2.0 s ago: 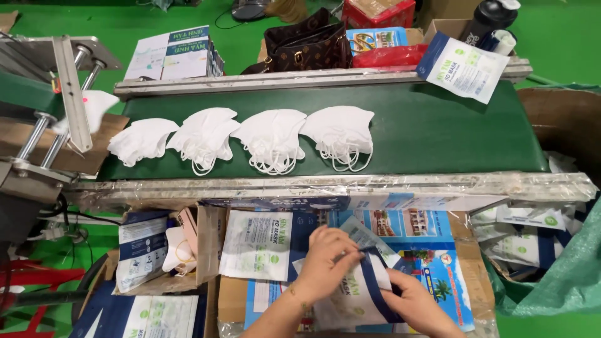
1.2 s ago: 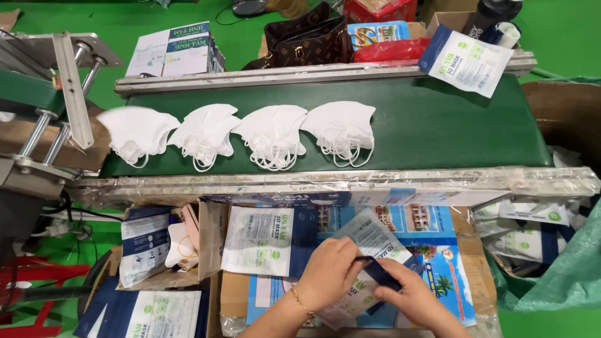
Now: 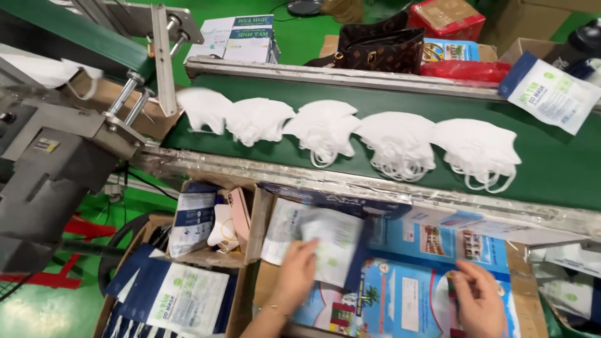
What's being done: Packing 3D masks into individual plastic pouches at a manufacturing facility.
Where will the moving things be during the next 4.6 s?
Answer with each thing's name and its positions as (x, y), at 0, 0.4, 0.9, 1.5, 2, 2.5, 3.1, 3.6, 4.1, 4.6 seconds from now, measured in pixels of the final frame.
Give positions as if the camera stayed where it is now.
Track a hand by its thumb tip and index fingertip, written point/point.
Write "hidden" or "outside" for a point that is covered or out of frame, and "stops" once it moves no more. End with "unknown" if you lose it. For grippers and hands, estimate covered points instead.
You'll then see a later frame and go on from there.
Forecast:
white and navy mask pouch: (333, 246) (303, 243) (311, 242) (311, 242) (311, 242) (317, 237) (317, 242) (356, 254) (371, 302) (382, 317)
stack of white masks: (476, 150) (476, 150) (502, 165) (402, 264) (406, 276) (420, 293) (401, 282) (411, 276) (404, 287) hidden
left hand: (316, 259)/(322, 243) (307, 280)/(302, 250) (310, 294)/(304, 270) (378, 277)/(384, 254) (378, 284)/(393, 249) (341, 252)/(349, 235) (337, 242)/(329, 247) (373, 276)/(368, 275) (388, 280)/(386, 279) (399, 300)/(395, 290)
right hand: (457, 278)/(460, 265) (542, 176)/(572, 173) (494, 163)/(556, 137) (420, 281)/(411, 260) (384, 295)/(402, 260) (418, 301)/(405, 285) (399, 302)/(395, 283) (387, 273)/(389, 269) (383, 310)/(375, 291) (395, 299)/(393, 295)

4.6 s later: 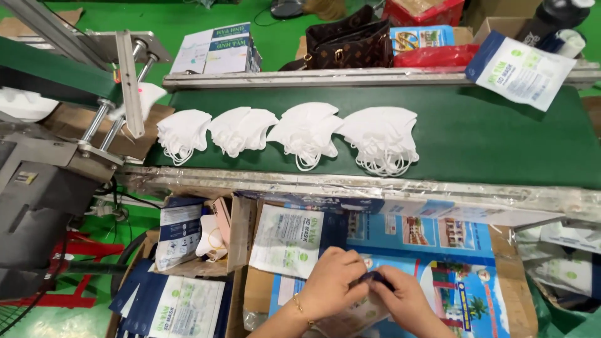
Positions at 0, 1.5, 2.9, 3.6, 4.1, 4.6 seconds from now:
white and navy mask pouch: (352, 305) (553, 137) hidden hidden hidden hidden
white and navy mask pouch: (296, 241) (296, 241) (304, 239) (335, 287) (337, 286) (346, 294)
stack of white masks: (379, 137) (378, 266) (353, 281) (370, 287) hidden hidden
left hand: (366, 286)/(362, 277) (358, 279)/(371, 246) (342, 262)/(336, 262) (354, 262)/(350, 259) (355, 261)/(351, 258) (362, 270)/(357, 265)
right hand: (374, 286)/(373, 281) (372, 283)/(384, 253) (363, 267)/(366, 259) (364, 300)/(355, 287) (372, 289)/(369, 284) (374, 279)/(373, 276)

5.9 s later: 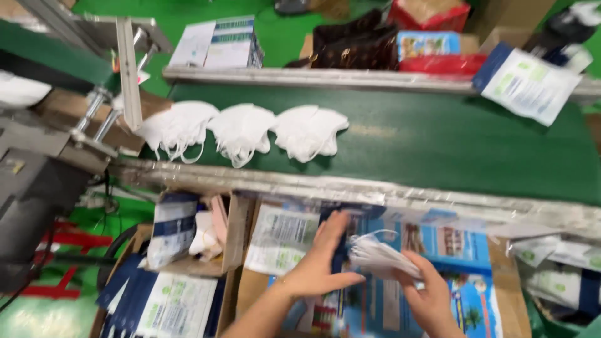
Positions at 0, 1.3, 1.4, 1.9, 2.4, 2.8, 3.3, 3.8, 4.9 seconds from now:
white and navy mask pouch: (286, 241) (290, 242) (291, 244) (311, 256) (349, 294) (347, 291) (360, 300) (536, 196) (536, 196)
stack of white masks: (383, 257) (375, 260) (371, 274) (377, 265) (369, 283) hidden hidden hidden hidden
stack of white masks: (310, 131) (310, 131) (310, 131) (310, 131) (310, 131) (310, 131) (310, 131) (386, 129) (387, 280)
left hand: (358, 269)/(346, 211) (317, 237)/(311, 240) (320, 238)/(313, 243) (354, 272)/(350, 269) (358, 269)/(355, 269) (351, 257)/(345, 255) (361, 261)/(358, 255) (377, 151)/(374, 120) (348, 266)/(356, 241)
right hand: (391, 267)/(405, 243) (398, 281)/(385, 257) (390, 287)/(379, 268) (373, 270)/(373, 260) (366, 299)/(361, 292) (373, 288)/(371, 278) (398, 280)/(396, 273) (431, 272)/(421, 261) (407, 287)/(404, 278)

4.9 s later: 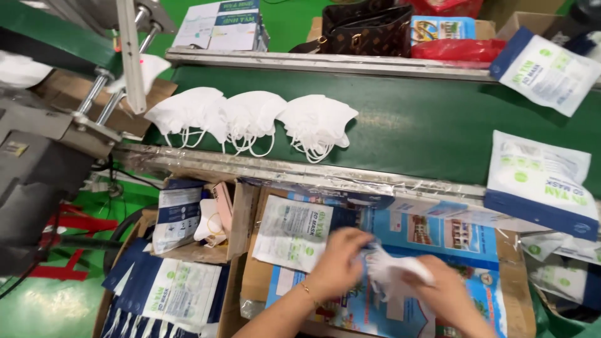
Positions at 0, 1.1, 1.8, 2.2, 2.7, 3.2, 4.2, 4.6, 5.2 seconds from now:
white and navy mask pouch: (299, 233) (336, 246) (354, 253) (361, 293) (361, 298) (373, 310) (558, 165) stops
stack of white masks: (394, 275) (396, 257) (394, 260) (386, 272) hidden hidden hidden hidden hidden
stack of white masks: (316, 123) (316, 123) (316, 123) (316, 123) (316, 123) (316, 123) (401, 135) (425, 196) (390, 267)
left hand: (356, 260)/(364, 235) (362, 260)/(356, 256) (367, 267)/(362, 265) (367, 255)/(363, 243) (363, 252)/(359, 252) (372, 271)/(369, 268) (409, 169)/(394, 128) (398, 202)/(399, 181) (371, 285)/(380, 237)
right hand: (413, 282)/(410, 273) (387, 270)/(391, 262) (388, 262)/(391, 253) (376, 291)/(370, 288) (381, 290)/(378, 277) (388, 283)/(385, 277) (474, 258)/(464, 243) (458, 255)/(453, 230) (382, 278)/(396, 249)

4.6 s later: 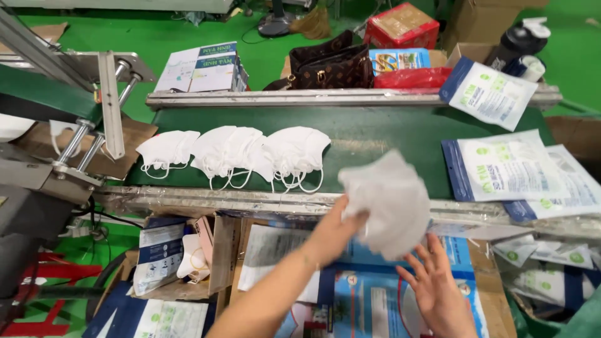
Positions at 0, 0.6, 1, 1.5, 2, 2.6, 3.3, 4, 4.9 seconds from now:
white and navy mask pouch: (277, 258) (277, 258) (277, 258) (271, 252) (272, 253) (272, 251) (304, 289) (314, 273) hidden
stack of white masks: (387, 205) (367, 277) (365, 283) (378, 262) (362, 285) (365, 275) hidden hidden hidden
stack of white masks: (295, 153) (295, 153) (295, 153) (295, 153) (295, 153) (295, 153) (295, 153) (295, 153) (378, 231)
left hand: (366, 213)/(367, 194) (352, 297)/(355, 248) (334, 273)/(341, 249) (331, 273)/(327, 260) (323, 257)/(319, 252) (346, 271)/(344, 271) (350, 274)/(347, 270) (352, 251)/(349, 247) (362, 246)/(364, 221)
right hand: (426, 258)/(421, 235) (363, 290)/(374, 260) (378, 290)/(374, 274) (395, 278)/(393, 257) (375, 298)/(368, 279) (361, 288)/(358, 281) (364, 286)/(368, 274) (394, 279)/(395, 277) (397, 256)/(397, 233)

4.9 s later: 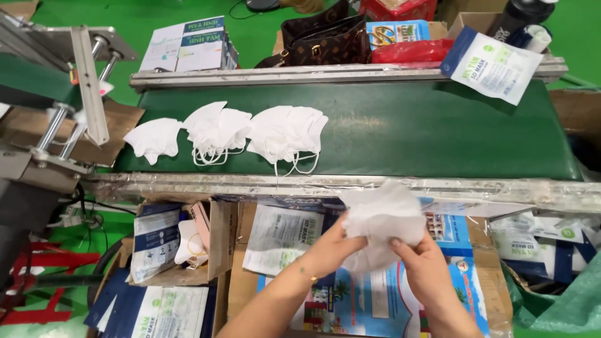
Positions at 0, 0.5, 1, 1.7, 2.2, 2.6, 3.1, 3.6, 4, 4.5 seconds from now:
white and navy mask pouch: (285, 240) (285, 240) (285, 240) (283, 239) (283, 239) (290, 236) (308, 252) (340, 294) (345, 279) (348, 301)
stack of white masks: (382, 223) (365, 268) (375, 266) (389, 270) (382, 263) (344, 304) (368, 260) (365, 285) hidden hidden
left hand: (363, 236)/(366, 210) (354, 286)/(363, 238) (301, 228)/(309, 214) (328, 256)/(325, 237) (323, 243)/(319, 231) (330, 250)/(323, 248) (346, 265)/(341, 264) (347, 264)/(347, 263) (338, 252)/(335, 247) (351, 278)/(348, 272)
right hand: (399, 245)/(399, 222) (359, 284)/(376, 246) (386, 268)/(383, 258) (414, 280)/(404, 262) (404, 266)/(397, 250) (363, 296)/(359, 282) (365, 262)/(367, 248) (362, 297)/(350, 281) (365, 289)/(368, 266) (365, 282)/(362, 274)

